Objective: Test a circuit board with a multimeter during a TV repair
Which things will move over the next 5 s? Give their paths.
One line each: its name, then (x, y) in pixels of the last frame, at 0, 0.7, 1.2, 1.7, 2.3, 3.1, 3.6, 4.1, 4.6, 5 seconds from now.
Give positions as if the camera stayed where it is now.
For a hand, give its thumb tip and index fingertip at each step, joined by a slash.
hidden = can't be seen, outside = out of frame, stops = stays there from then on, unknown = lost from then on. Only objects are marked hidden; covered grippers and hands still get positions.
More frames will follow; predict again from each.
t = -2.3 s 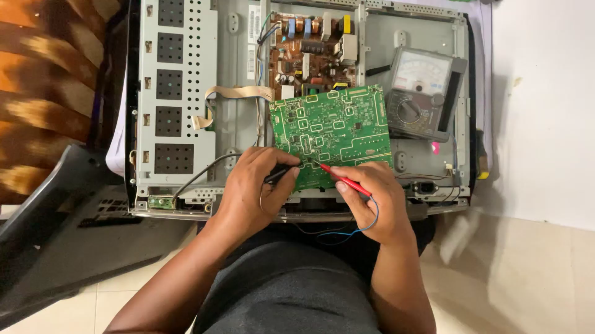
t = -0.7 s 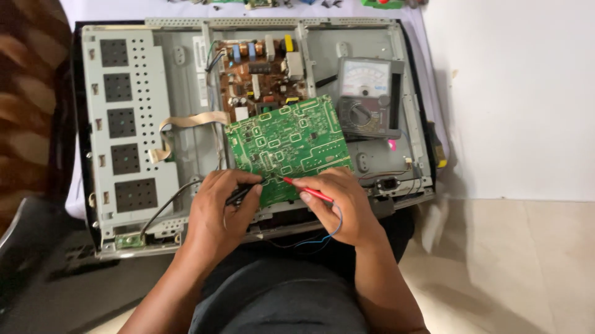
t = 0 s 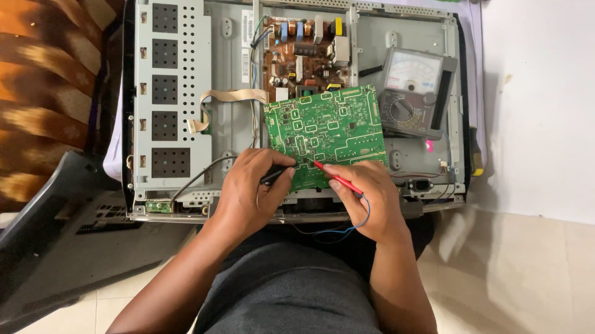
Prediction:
red multimeter probe: (339, 179) (339, 180) (338, 180) (341, 181) (338, 183) (336, 183) (335, 183) (337, 187) (345, 220) (344, 240)
black multimeter probe: (276, 173) (276, 174) (277, 174) (276, 174) (272, 170) (282, 171) (282, 170) (281, 173) (295, 216) (302, 232)
left hand: (291, 170)/(291, 163) (292, 172)/(293, 165) (291, 172)/(292, 165) (292, 173)/(292, 165) (291, 169)/(291, 158) (296, 171)/(298, 158) (298, 169)/(299, 158) (298, 173)/(300, 161) (316, 218)/(330, 206) (321, 234)/(339, 224)
right hand: (333, 181)/(330, 170) (332, 182)/(327, 171) (333, 182)/(328, 172) (334, 183)/(328, 170) (331, 186)/(327, 174) (331, 185)/(324, 175) (329, 187)/(323, 175) (333, 188)/(328, 178) (333, 225)/(332, 216) (330, 221)/(342, 210)

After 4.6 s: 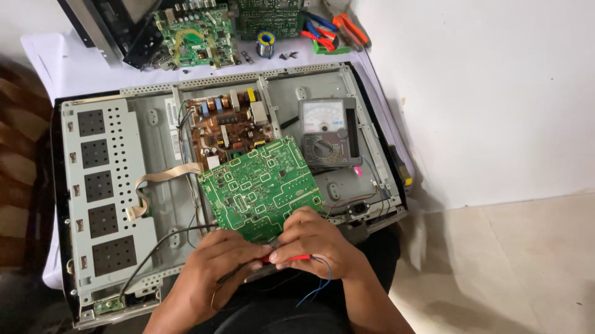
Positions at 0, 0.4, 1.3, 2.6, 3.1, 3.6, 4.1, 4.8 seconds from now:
red multimeter probe: (286, 259) (290, 278) (217, 216) (214, 229) (217, 230) (216, 232) stops
black multimeter probe: (238, 269) (246, 283) (332, 219) (284, 224) (281, 226) (282, 228) (279, 227) (292, 224)
left hand: (259, 265)/(270, 249) (264, 280)/(280, 264) (209, 226)/(212, 219) (232, 225)/(231, 218) stops
right hand: (277, 266)/(273, 259) (276, 263)/(283, 250) (309, 215)/(315, 211) (276, 226)/(270, 217) (273, 229)/(263, 219) (274, 232)/(265, 216) (275, 231)/(265, 217) (279, 225)/(275, 219)

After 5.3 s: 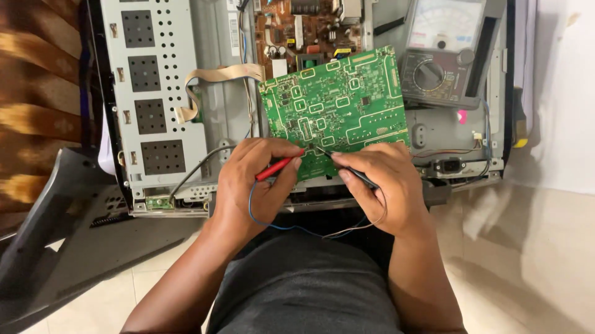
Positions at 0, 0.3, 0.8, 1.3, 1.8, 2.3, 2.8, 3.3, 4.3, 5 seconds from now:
black multimeter probe: (354, 172) (352, 171) (351, 174) (360, 174) (361, 175) (360, 177) (364, 181) (362, 181) (362, 177) (359, 176)
left hand: (298, 161)/(298, 156) (299, 161)/(298, 156) (300, 162)/(296, 157) (303, 162)/(303, 150) (303, 164)/(305, 152) (303, 167)/(306, 155) (298, 173)/(306, 162) (299, 172)/(306, 164) (304, 168)/(305, 157) (303, 166)/(306, 155)
right hand: (342, 171)/(337, 158) (340, 171)/(333, 158) (340, 172)/(332, 160) (346, 173)/(341, 163) (348, 172)/(342, 164) (348, 175)/(341, 164) (352, 179)/(343, 168) (350, 179)/(340, 168) (349, 174)/(343, 165) (348, 174)/(343, 164)

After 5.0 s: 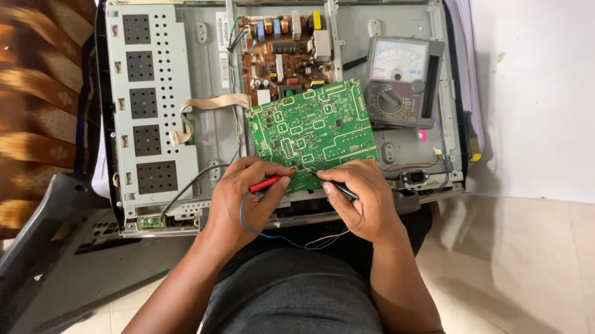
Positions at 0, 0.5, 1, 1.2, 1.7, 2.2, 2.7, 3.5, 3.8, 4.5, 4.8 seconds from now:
red multimeter probe: (271, 181) (270, 181) (271, 180) (269, 180) (265, 174) (261, 177) (269, 174) (284, 175) (284, 175) (285, 183) (281, 177)
black multimeter probe: (337, 186) (338, 186) (338, 186) (346, 182) (340, 184) (339, 186) (343, 180) (344, 173) (344, 174) (349, 185) (344, 177)
left hand: (287, 179)/(289, 169) (286, 181)/(291, 177) (288, 181)/(290, 169) (287, 178)/(287, 168) (281, 173)/(280, 161) (274, 178)/(274, 168) (281, 173)/(279, 164) (294, 177)/(298, 160) (294, 177)/(299, 159) (292, 188)/(303, 164) (289, 183)/(295, 161)
right hand: (327, 184)/(322, 176) (328, 185)/(321, 178) (325, 185)/(321, 175) (332, 180)/(328, 169) (326, 183)/(323, 173) (327, 187)/(324, 178) (333, 180)/(328, 166) (337, 173)/(329, 160) (337, 174)/(329, 161) (338, 184)/(328, 165) (334, 178)/(324, 161)

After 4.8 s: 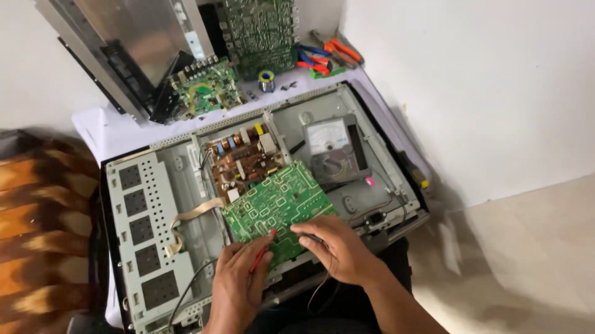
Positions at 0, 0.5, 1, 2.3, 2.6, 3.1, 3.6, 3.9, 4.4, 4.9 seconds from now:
red multimeter probe: (261, 253) (264, 254) (263, 252) (262, 240) (252, 242) (258, 245) stops
left hand: (269, 257)/(269, 236) (271, 256)/(271, 234) (271, 251)/(273, 230) (269, 241)/(272, 230) (263, 238)/(266, 225) (267, 245)/(269, 230) stops

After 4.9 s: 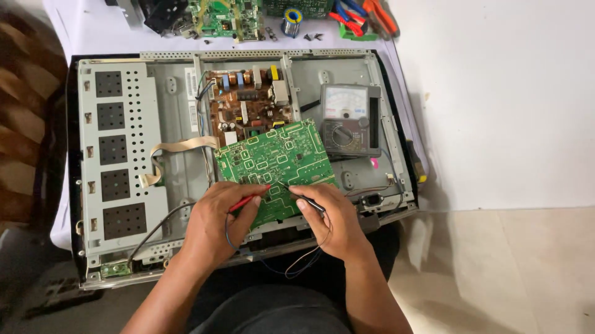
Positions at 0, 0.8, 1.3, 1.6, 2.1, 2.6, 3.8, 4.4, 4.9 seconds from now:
red multimeter probe: (248, 199) (257, 196) (257, 196) (256, 197) (256, 197) (255, 196) (251, 189) (251, 189) (274, 216)
black multimeter probe: (308, 200) (312, 196) (311, 197) (311, 197) (312, 198) (311, 198) (303, 203) (303, 202) (304, 219)
left hand: (258, 202)/(266, 191) (267, 198)/(271, 184) (266, 197)/(272, 185) (267, 197)/(272, 185) (267, 200)/(272, 187) (267, 197)/(271, 185) (264, 189)/(266, 176) (266, 188)/(268, 179) (286, 219)/(293, 209)
right hand: (300, 200)/(291, 189) (306, 193)/(298, 184) (304, 194)/(297, 186) (304, 195)/(296, 187) (303, 198)/(295, 189) (302, 195)/(294, 187) (294, 202)/(288, 192) (296, 202)/(288, 192) (290, 220)/(289, 211)

